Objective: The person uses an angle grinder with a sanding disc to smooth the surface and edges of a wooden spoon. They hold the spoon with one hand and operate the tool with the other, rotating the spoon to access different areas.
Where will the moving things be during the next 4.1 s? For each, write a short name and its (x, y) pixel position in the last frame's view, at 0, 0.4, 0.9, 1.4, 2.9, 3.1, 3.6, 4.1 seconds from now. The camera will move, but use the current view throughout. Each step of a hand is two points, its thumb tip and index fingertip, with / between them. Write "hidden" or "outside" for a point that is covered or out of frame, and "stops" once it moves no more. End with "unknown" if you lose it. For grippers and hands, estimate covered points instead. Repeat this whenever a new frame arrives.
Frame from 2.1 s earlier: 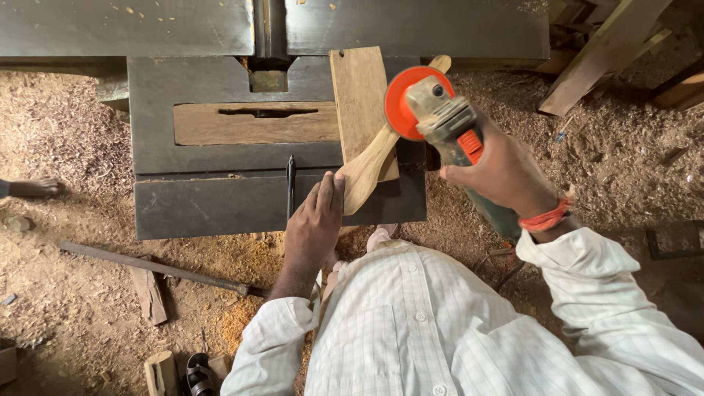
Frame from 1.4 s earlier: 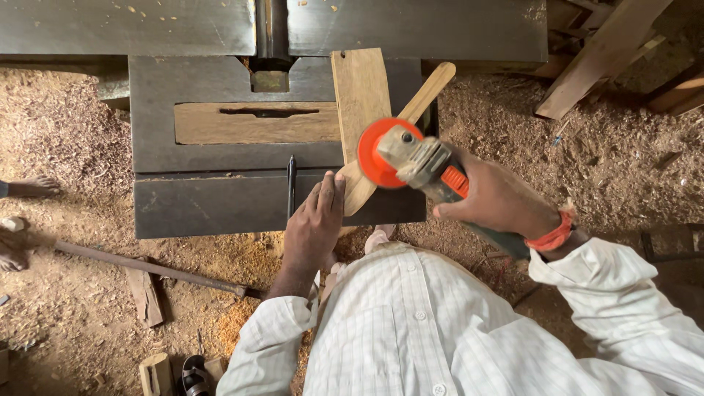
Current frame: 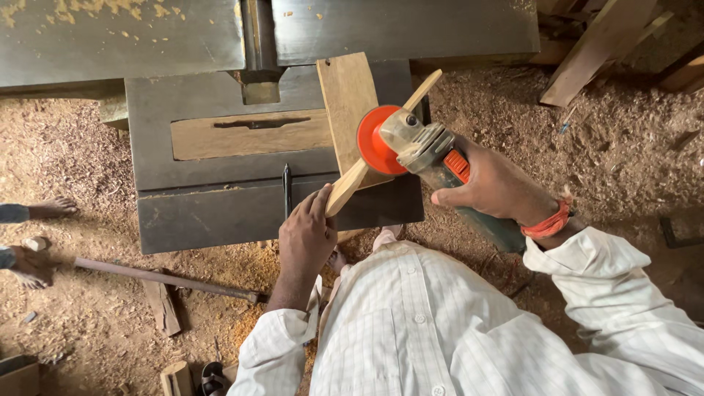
angle grinder with orange sanding disc: (442, 167) (493, 146) (524, 175) (468, 187) (475, 154) (481, 159) (484, 161) (473, 168)
flat wooden spoon: (380, 146) (368, 144) (374, 130) (373, 146) (384, 144) (380, 131) (308, 147) (307, 163)
left hand: (326, 215)/(326, 184) (339, 211)/(347, 213) (364, 225)/(327, 178) (344, 201)/(333, 187) (348, 195)/(338, 179) (344, 189)/(333, 175) (318, 158)/(299, 151) (316, 153)/(302, 153)
right hand: (435, 198)/(433, 144) (468, 177)/(479, 132) (510, 201)/(507, 157) (467, 221)/(454, 167) (464, 183)/(462, 140) (470, 186)/(465, 146) (476, 191)/(474, 143) (466, 200)/(464, 154)

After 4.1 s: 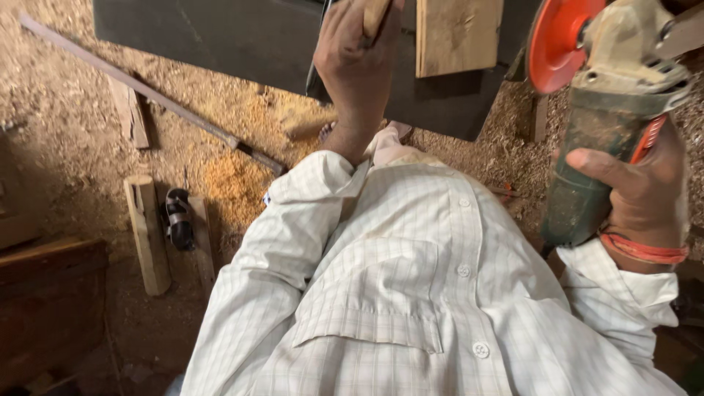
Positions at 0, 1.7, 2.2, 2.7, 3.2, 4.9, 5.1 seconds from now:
angle grinder with orange sanding disc: (607, 119) (651, 107) (634, 122) (629, 129) (612, 130) (546, 139) (554, 162)
flat wooden spoon: (376, 13) hidden hidden hidden outside outside outside
right hand: (570, 157)/(603, 93) (619, 145)/(628, 100) (606, 160)/(614, 105) (610, 162)/(611, 115) (594, 168)/(591, 117) (526, 174)/(541, 114) (535, 195)/(550, 139)

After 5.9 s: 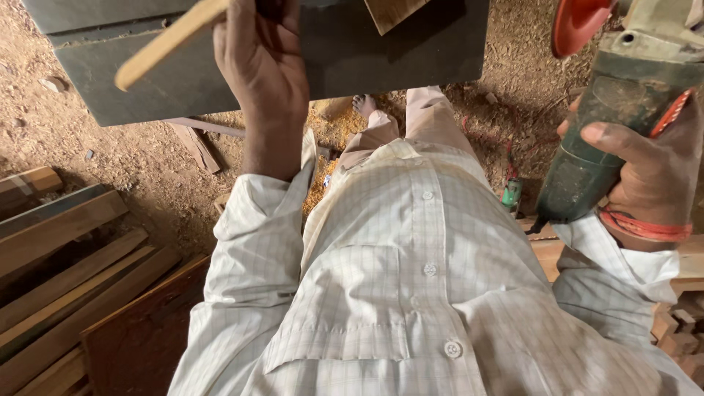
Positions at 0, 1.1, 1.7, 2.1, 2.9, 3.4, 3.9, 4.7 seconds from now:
angle grinder with orange sanding disc: (625, 93) (613, 108) (592, 119) (629, 98) (620, 87) (571, 69) (563, 71) (535, 97)
flat wooden spoon: (204, 15) (202, 42) outside outside outside (411, 8) (404, 19) (397, 19)
left hand: outside/(251, 3) (226, 4)/(255, 7) outside outside (369, 78)/(374, 90) (395, 125)/(369, 38) (391, 140)/(365, 54) (400, 129)/(369, 50)
right hand: (590, 135)/(615, 83) (578, 144)/(604, 89) (565, 160)/(581, 98) (596, 141)/(614, 79) (613, 125)/(597, 43) (597, 106)/(542, 17) (573, 104)/(516, 37) (553, 132)/(490, 70)

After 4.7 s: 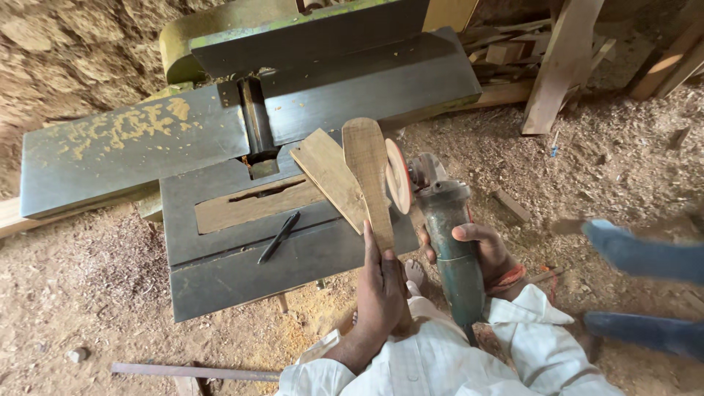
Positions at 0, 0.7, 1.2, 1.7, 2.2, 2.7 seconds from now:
angle grinder with orange sanding disc: (445, 222) (472, 208) (438, 214) (424, 195) (427, 195) (493, 209)
flat wooden spoon: (376, 207) (354, 207) (361, 222) (367, 219) (370, 216) (343, 226)
left hand: (391, 254)/(365, 223) (365, 243)/(347, 217) (369, 249)/(350, 228) (375, 241)/(362, 222) (379, 236)/(364, 220) (335, 268)/(317, 246)
right hand: (458, 230)/(423, 220) (480, 211)/(450, 199) (444, 213)/(420, 211) (427, 194)/(409, 191) (428, 197)/(412, 195) (501, 214)/(476, 213)

